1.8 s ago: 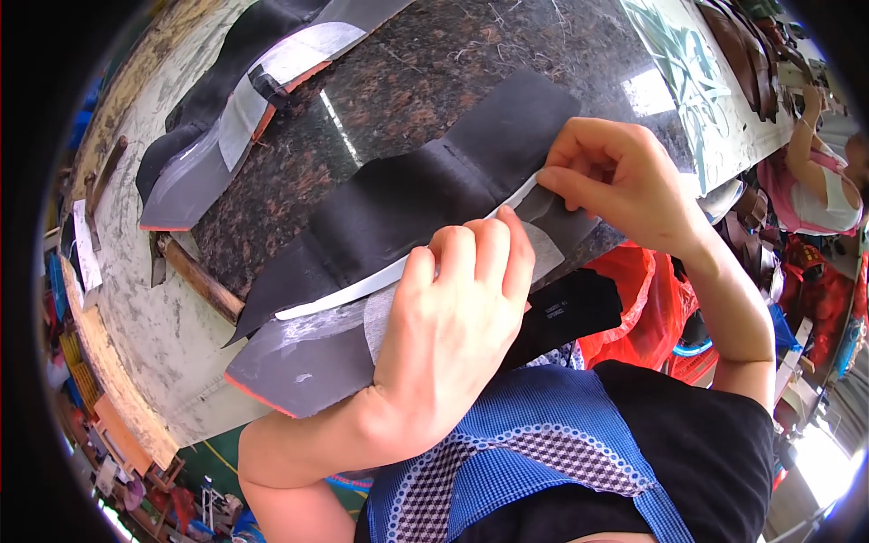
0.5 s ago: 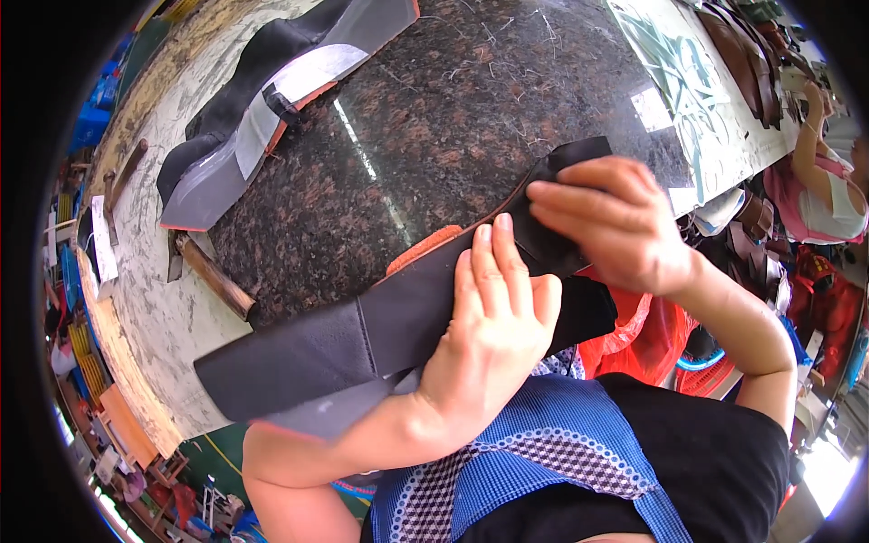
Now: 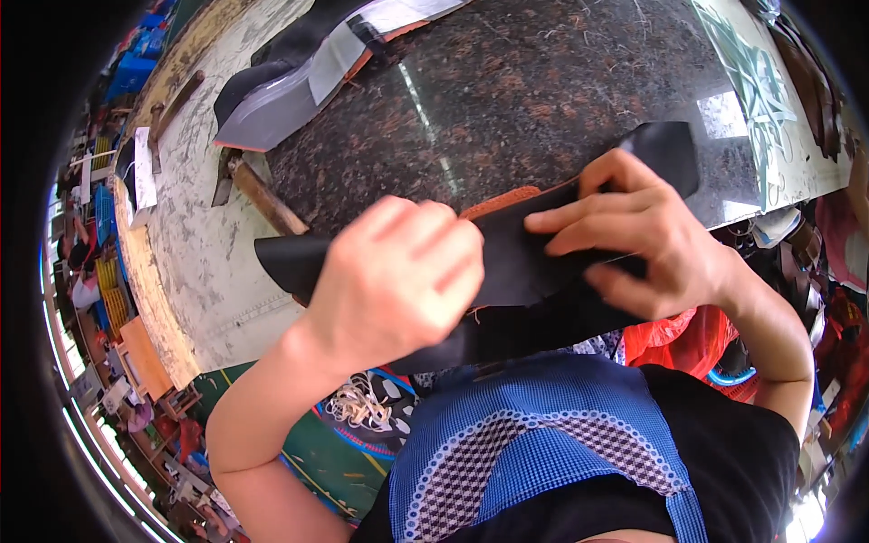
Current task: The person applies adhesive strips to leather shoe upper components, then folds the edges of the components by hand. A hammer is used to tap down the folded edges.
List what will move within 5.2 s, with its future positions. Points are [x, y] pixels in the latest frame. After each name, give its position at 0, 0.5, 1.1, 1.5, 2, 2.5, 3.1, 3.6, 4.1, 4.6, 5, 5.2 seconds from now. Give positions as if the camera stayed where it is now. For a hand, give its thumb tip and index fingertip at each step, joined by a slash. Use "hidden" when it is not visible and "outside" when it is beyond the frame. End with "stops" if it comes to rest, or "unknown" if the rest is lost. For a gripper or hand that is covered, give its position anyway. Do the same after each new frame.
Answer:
black and grey leather shoe upper: [500, 258] [476, 270] [473, 288] [486, 237] [458, 247] [460, 258] [469, 243] [449, 229] [523, 321] stops
black and grey leather shoe upper: [333, 34] [333, 34] [333, 34] [333, 34] [333, 34] [333, 34] [333, 34] [333, 34] [333, 34] [357, 19] [421, 10] [502, 171]
left hand: [444, 261]/[467, 240] [368, 291]/[378, 257] [362, 343]/[373, 282] [446, 289]/[463, 243] [581, 239]/[601, 220] [586, 238]/[587, 243] [456, 296]/[479, 268] [458, 299]/[469, 287] [497, 417]/[516, 354] [382, 78]/[381, 36] [377, 7]/outside [533, 234]/[547, 219]
right hand: [596, 265]/[572, 238] [504, 284]/[445, 240] [529, 305]/[479, 278] [652, 257]/[632, 228] [640, 281]/[645, 263] [664, 170]/[667, 158] [640, 266]/[618, 221] [523, 313]/[504, 285] [657, 260]/[652, 224] [749, 63]/[753, 66] [744, 59]/[751, 64] [774, 42]/[770, 44]

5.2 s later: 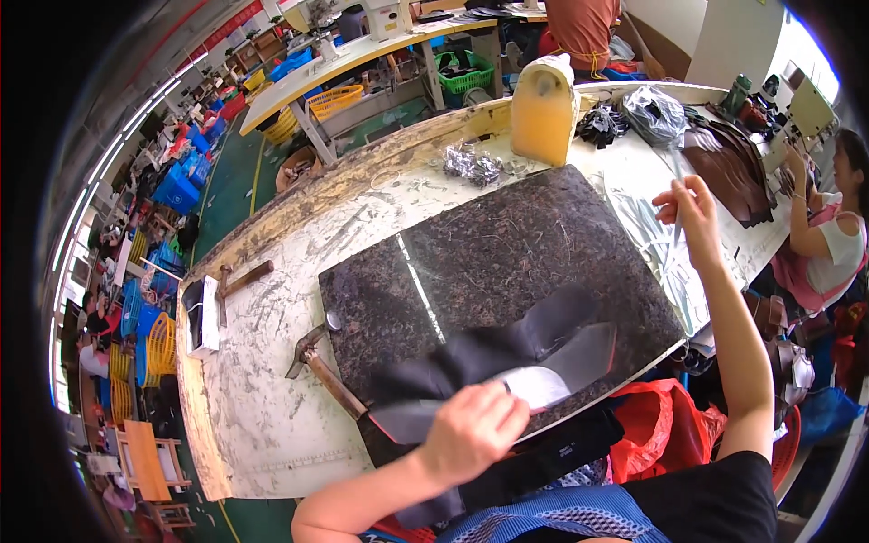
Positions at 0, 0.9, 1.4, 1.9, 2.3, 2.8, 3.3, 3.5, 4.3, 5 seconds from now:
black and grey leather shoe upper: [496, 373] [524, 392] [531, 399] [508, 404] [499, 404] [491, 402] [516, 396] [509, 414] [512, 413] [511, 430]
white adhesive strip: [676, 217] [538, 421] [502, 431] [504, 413] [506, 402] [491, 404] [549, 376] [440, 419] [421, 410] hidden
left hand: [513, 411]/[519, 401] [480, 496]/[470, 453] [473, 492]/[474, 455] [505, 470]/[509, 422] [515, 443]/[525, 408] [552, 429]/[562, 373] [535, 387]/[521, 371] [557, 419]/[551, 418] [514, 408]/[521, 400] [426, 431]/[435, 414]
right hand: [673, 188]/[672, 191] [541, 417]/[555, 424] [478, 430]/[499, 424] [537, 395]/[556, 384] [575, 372]/[592, 361] [589, 360]/[605, 353] [593, 390]/[590, 359] [624, 319]/[602, 340] [574, 399]/[561, 387] [497, 445]/[475, 413]

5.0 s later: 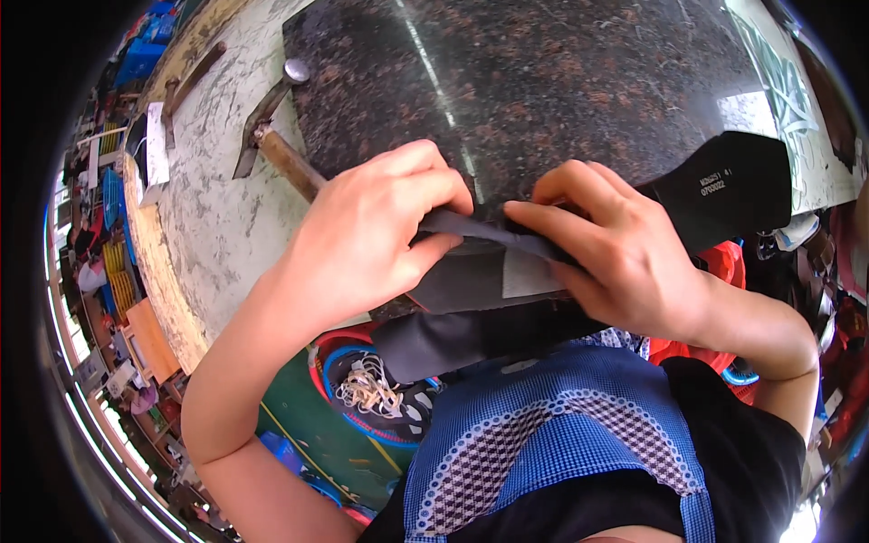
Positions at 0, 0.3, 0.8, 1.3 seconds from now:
black and grey leather shoe upper: [557, 244] [537, 257] [553, 261] [580, 229]
left hand: [436, 238]/[454, 209] [421, 270]/[447, 241] [437, 329]/[457, 250] [585, 277]/[599, 262]
right hand: [550, 272]/[526, 213] [571, 286]/[519, 241] [632, 304]/[612, 270] [698, 235]/[705, 168]

